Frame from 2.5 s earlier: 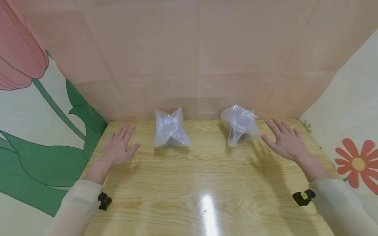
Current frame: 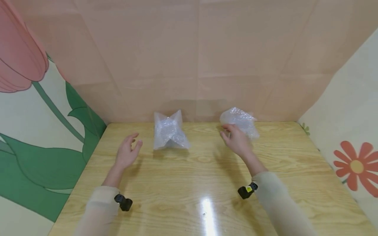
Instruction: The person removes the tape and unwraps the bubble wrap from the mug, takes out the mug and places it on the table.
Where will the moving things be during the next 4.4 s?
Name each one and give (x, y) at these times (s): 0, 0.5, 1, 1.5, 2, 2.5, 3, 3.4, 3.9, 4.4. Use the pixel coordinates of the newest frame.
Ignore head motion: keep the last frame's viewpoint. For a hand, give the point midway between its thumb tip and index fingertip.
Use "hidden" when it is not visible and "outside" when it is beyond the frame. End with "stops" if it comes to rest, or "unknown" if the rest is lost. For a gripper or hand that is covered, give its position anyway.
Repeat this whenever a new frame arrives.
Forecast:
left hand: (146, 137) (150, 136) (154, 135) (156, 134) (160, 133) (163, 132) (165, 132) (165, 133) (166, 134) (168, 136)
right hand: (228, 129) (217, 128) (207, 130) (197, 131) (189, 129) (188, 130) (186, 131) (186, 132) (186, 133) (188, 135)

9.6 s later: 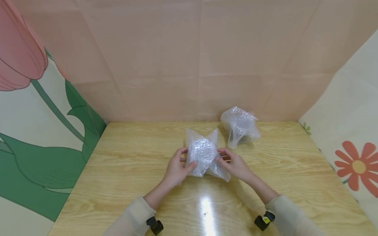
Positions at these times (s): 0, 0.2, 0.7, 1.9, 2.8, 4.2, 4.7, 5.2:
left hand: (199, 156) (199, 156) (198, 152) (201, 147) stops
right hand: (224, 156) (225, 153) (224, 149) (223, 149) (222, 150) (224, 149) (222, 146) (220, 146)

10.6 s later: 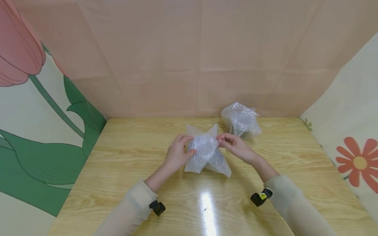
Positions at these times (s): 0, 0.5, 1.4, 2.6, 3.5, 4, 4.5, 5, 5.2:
bubble-wrapped mug: (204, 149) (204, 149) (205, 150) (203, 149) (199, 149) (196, 147) stops
left hand: (202, 145) (207, 150) (210, 153) (198, 147) (176, 141) (166, 140) (158, 143) (151, 145) (148, 148)
right hand: (225, 143) (225, 143) (222, 142) (220, 139) (219, 138) (216, 136) stops

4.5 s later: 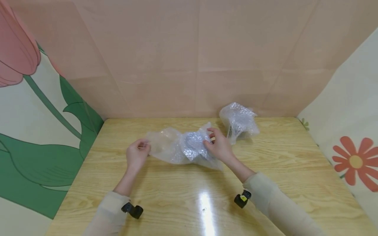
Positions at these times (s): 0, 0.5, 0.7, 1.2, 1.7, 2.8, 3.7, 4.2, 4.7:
left hand: (156, 143) (149, 146) (146, 148) (143, 153) (143, 155) (145, 143) (173, 132) (187, 132) (196, 136)

